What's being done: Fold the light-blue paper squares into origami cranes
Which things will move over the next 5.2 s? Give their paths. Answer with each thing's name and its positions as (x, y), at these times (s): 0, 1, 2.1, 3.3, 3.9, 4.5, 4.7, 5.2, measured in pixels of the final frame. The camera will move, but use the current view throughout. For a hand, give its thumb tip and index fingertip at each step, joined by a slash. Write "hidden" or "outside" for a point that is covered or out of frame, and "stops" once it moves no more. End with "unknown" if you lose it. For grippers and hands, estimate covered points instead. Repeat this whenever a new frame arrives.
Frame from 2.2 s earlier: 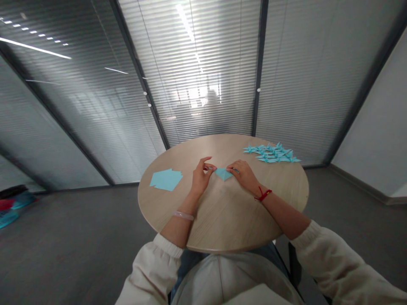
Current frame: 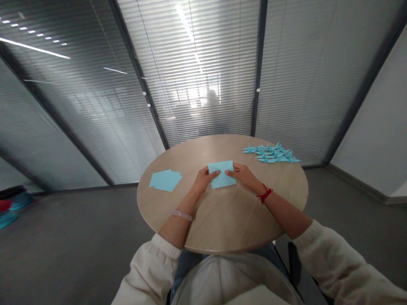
partly folded light-blue paper: (222, 174) (227, 176) (229, 172) (232, 173) (231, 173) (222, 175) stops
left hand: (221, 172)/(220, 170) (226, 176)/(224, 173) (221, 172)/(221, 174) (229, 186)/(227, 165) (223, 174)/(225, 165) (218, 169)/(217, 173) (217, 168)/(216, 174) (212, 165)/(212, 175)

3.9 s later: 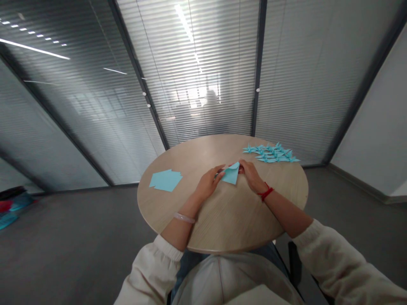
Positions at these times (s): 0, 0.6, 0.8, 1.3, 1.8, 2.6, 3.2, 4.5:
partly folded light-blue paper: (231, 174) (222, 175) (222, 175) (220, 176) (217, 177) (217, 177) (218, 178) (220, 183)
left hand: (224, 174)/(226, 166) (218, 170)/(218, 173) (217, 169)/(217, 174) (213, 166)/(212, 175) (213, 168)/(213, 173) (212, 165)/(216, 169) (217, 168)/(215, 173) (216, 166)/(216, 170)
right hand: (238, 160)/(232, 168) (226, 172)/(226, 170) (227, 170)/(229, 173) (228, 170)/(222, 167) (227, 174)/(219, 173) (226, 177)/(219, 175) (228, 174)/(220, 167) (221, 179)/(225, 184)

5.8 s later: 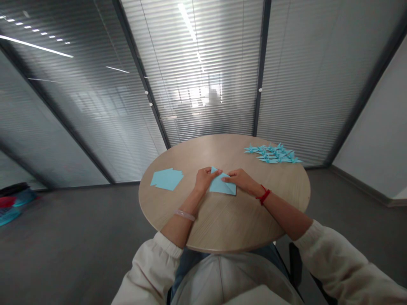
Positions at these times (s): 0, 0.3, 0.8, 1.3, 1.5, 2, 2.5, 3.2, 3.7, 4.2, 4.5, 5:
partly folded light-blue paper: (222, 184) (222, 185) (222, 186) (219, 181) (222, 181) (225, 181) (227, 179) (227, 177) (226, 181) (229, 184) (225, 181) (225, 181)
right hand: (222, 179)/(228, 185) (222, 180)/(229, 185) (222, 177)/(231, 183) (224, 175)/(231, 182) (226, 173)/(229, 179) (227, 171)/(227, 173) (229, 168)/(230, 170) (231, 167)/(231, 171) (229, 169)/(228, 172) stops

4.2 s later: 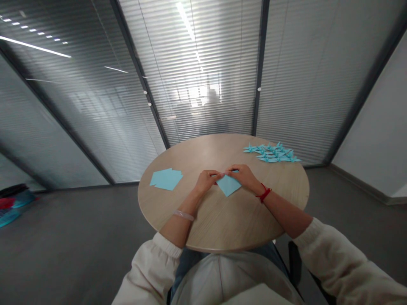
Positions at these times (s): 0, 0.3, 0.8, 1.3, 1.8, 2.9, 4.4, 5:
partly folded light-blue paper: (228, 184) (225, 181) (225, 180) (225, 180) (227, 176) (223, 178) (223, 171) (223, 171)
left hand: (225, 175)/(225, 178) (222, 172)/(222, 175) (221, 172)/(220, 174) (220, 171)/(220, 173) (218, 168)/(218, 170) (221, 171)/(220, 175) (226, 175)/(225, 175) (226, 176)/(224, 176)
right hand: (226, 173)/(225, 174) (227, 171)/(227, 173) (228, 170)/(227, 172) (229, 168)/(228, 171) (233, 164)/(232, 168) (229, 168)/(225, 165) (227, 172)/(230, 171) (227, 173)/(229, 158)

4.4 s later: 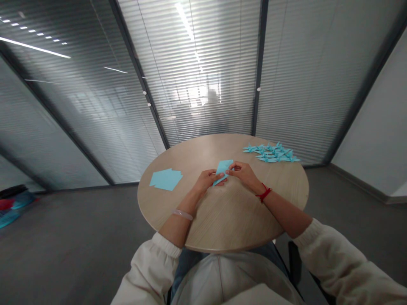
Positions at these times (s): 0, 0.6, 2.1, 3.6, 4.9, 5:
left hand: (225, 175)/(225, 175) (225, 175)/(224, 176) (226, 178)/(223, 176) (206, 160)/(208, 162) (213, 163)/(215, 166) (213, 163)/(214, 166)
right hand: (226, 171)/(230, 171) (227, 173)/(228, 158) (228, 169)/(231, 160) (228, 172)/(230, 163) stops

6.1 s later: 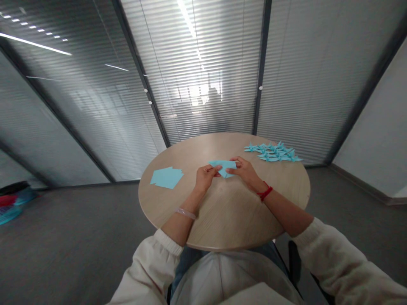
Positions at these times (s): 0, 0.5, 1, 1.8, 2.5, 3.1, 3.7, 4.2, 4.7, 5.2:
left hand: (222, 166)/(221, 171) (225, 168)/(221, 176) (227, 171)/(223, 178) (226, 171)/(224, 174) (222, 167)/(219, 172) (216, 163)/(213, 167) (212, 161)/(211, 164) (211, 160)/(213, 164) (229, 177)/(209, 151) (217, 165)/(202, 149)

